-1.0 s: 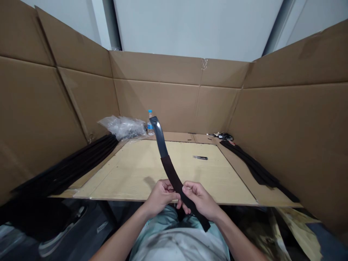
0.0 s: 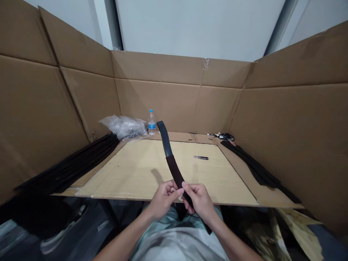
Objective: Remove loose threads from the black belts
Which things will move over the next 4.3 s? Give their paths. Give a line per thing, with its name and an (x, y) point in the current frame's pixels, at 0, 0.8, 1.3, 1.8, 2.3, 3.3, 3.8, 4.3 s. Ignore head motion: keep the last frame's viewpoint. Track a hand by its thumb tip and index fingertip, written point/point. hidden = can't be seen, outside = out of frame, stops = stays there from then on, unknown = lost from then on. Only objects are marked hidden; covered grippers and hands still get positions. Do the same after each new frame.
black belt strap with brown cord wrapping: (175, 172) (173, 172) (173, 170) (169, 171) (167, 174) (170, 174) (171, 177) (169, 168)
left hand: (185, 190)/(181, 194) (177, 180)/(173, 189) (178, 179)/(172, 188) (180, 189)/(179, 185) (180, 192)/(176, 191) (179, 194)/(180, 188) (181, 195)/(178, 195) (185, 188)/(179, 182)
right hand: (182, 182)/(184, 202) (179, 198)/(173, 195) (182, 185)/(182, 199) (177, 194)/(180, 194) (184, 186)/(189, 194) (177, 207)/(185, 197) (181, 187)/(184, 201) (182, 194)/(181, 190)

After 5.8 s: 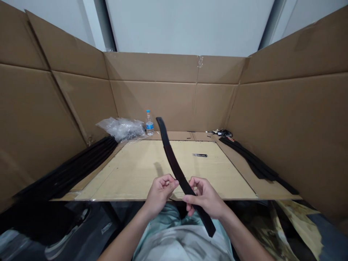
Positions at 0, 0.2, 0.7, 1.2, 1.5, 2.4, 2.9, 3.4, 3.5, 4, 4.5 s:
black belt strap with brown cord wrapping: (176, 168) (176, 167) (178, 168) (165, 168) (169, 168) (169, 168) (174, 167) (173, 166) (172, 164) (171, 165) (168, 167)
left hand: (179, 181)/(173, 189) (180, 181)/(173, 189) (184, 185)/(176, 190) (185, 189)/(177, 184) (184, 189)/(181, 190) (182, 184)/(175, 184) (180, 182)/(171, 190) (178, 176)/(170, 188) (180, 179)/(172, 185) (181, 182)/(172, 188) (182, 184)/(173, 182)
right hand: (182, 198)/(190, 191) (183, 193)/(192, 189) (187, 178)/(188, 193) (182, 191)/(181, 187) (181, 197)/(188, 193) (182, 190)/(179, 184) (184, 185)/(190, 190) (185, 181)/(188, 189) (184, 183)/(183, 183) (181, 188)/(187, 188) (180, 193)/(180, 182)

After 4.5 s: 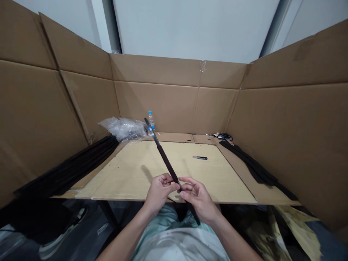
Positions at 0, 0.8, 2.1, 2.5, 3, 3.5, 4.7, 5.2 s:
black belt strap with brown cord wrapping: (170, 167) (170, 164) (176, 170) (178, 169) (175, 166) (169, 169) (170, 167) (177, 168)
left hand: (182, 185)/(174, 183) (181, 182)/(172, 184) (184, 191)/(175, 193) (186, 190)/(175, 193) (182, 182)/(172, 186) (186, 193)/(184, 187) (178, 182)/(169, 188) (185, 189)/(175, 190)
right hand: (180, 194)/(180, 184) (183, 190)/(185, 186) (181, 208)/(191, 195) (187, 184)/(191, 197) (187, 185)/(189, 191) (180, 200)/(187, 195) (183, 194)/(181, 183) (180, 197)/(186, 193)

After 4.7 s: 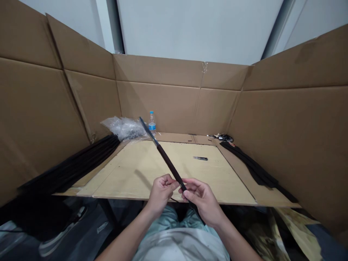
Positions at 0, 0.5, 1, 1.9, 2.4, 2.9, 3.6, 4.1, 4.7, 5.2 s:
black belt strap with brown cord wrapping: (171, 167) (178, 168) (177, 166) (171, 166) (174, 165) (175, 169) (175, 167) (168, 166) (171, 164) (175, 167)
left hand: (179, 182)/(170, 188) (185, 189)/(176, 189) (183, 183)/(176, 188) (186, 189)/(180, 192) (185, 185)/(177, 190) (187, 192)/(181, 188) (185, 190)/(175, 190) (185, 191)/(175, 186) (183, 183)/(173, 188) (187, 192)/(177, 191)
right hand: (184, 194)/(182, 183) (180, 196)/(186, 193) (185, 185)/(188, 191) (188, 185)/(190, 192) (188, 182)/(190, 191) (180, 201)/(184, 194) (182, 193)/(190, 191) (181, 196)/(179, 184) (187, 188)/(187, 187) (180, 199)/(187, 193)

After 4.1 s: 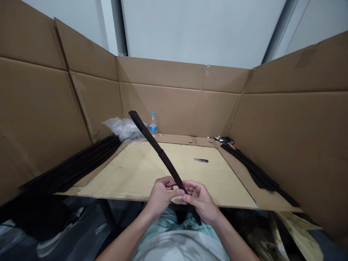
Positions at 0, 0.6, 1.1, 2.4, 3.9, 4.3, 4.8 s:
black belt strap with brown cord wrapping: (170, 167) (172, 166) (177, 168) (170, 169) (129, 160) (127, 158) (160, 168)
left hand: (186, 193)/(176, 188) (184, 185)/(174, 189) (188, 194)/(178, 192) (188, 191)/(186, 191) (162, 169)/(149, 180) (160, 168)/(147, 177) (181, 187)/(174, 191)
right hand: (182, 197)/(180, 185) (188, 189)/(188, 189) (181, 201)/(188, 195) (183, 197)/(182, 186) (269, 185)/(266, 185) (277, 183)/(274, 177) (188, 202)/(181, 194)

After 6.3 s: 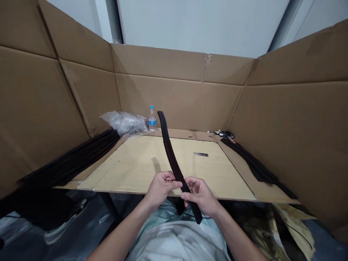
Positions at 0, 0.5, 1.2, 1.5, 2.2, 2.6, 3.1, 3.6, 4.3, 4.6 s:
black belt strap with brown cord wrapping: (174, 163) (174, 163) (177, 160) (179, 160) (173, 161) (165, 166) (166, 165) (177, 174) (179, 180) (179, 180)
left hand: (185, 183)/(177, 183) (188, 192)/(183, 185) (186, 189)/(178, 190) (186, 185)/(177, 190) (186, 183)/(184, 181) (184, 179)/(183, 175) (182, 179)/(178, 172) (185, 190)/(185, 180) (188, 204)/(189, 188) (189, 201)/(187, 190)
right hand: (180, 194)/(179, 188) (183, 192)/(188, 189) (189, 181)/(187, 197) (190, 179)/(188, 198) (187, 185)/(181, 173) (186, 188)/(181, 174) (185, 191)/(179, 175) (187, 188)/(185, 188) (192, 204)/(188, 201) (192, 199)/(190, 199)

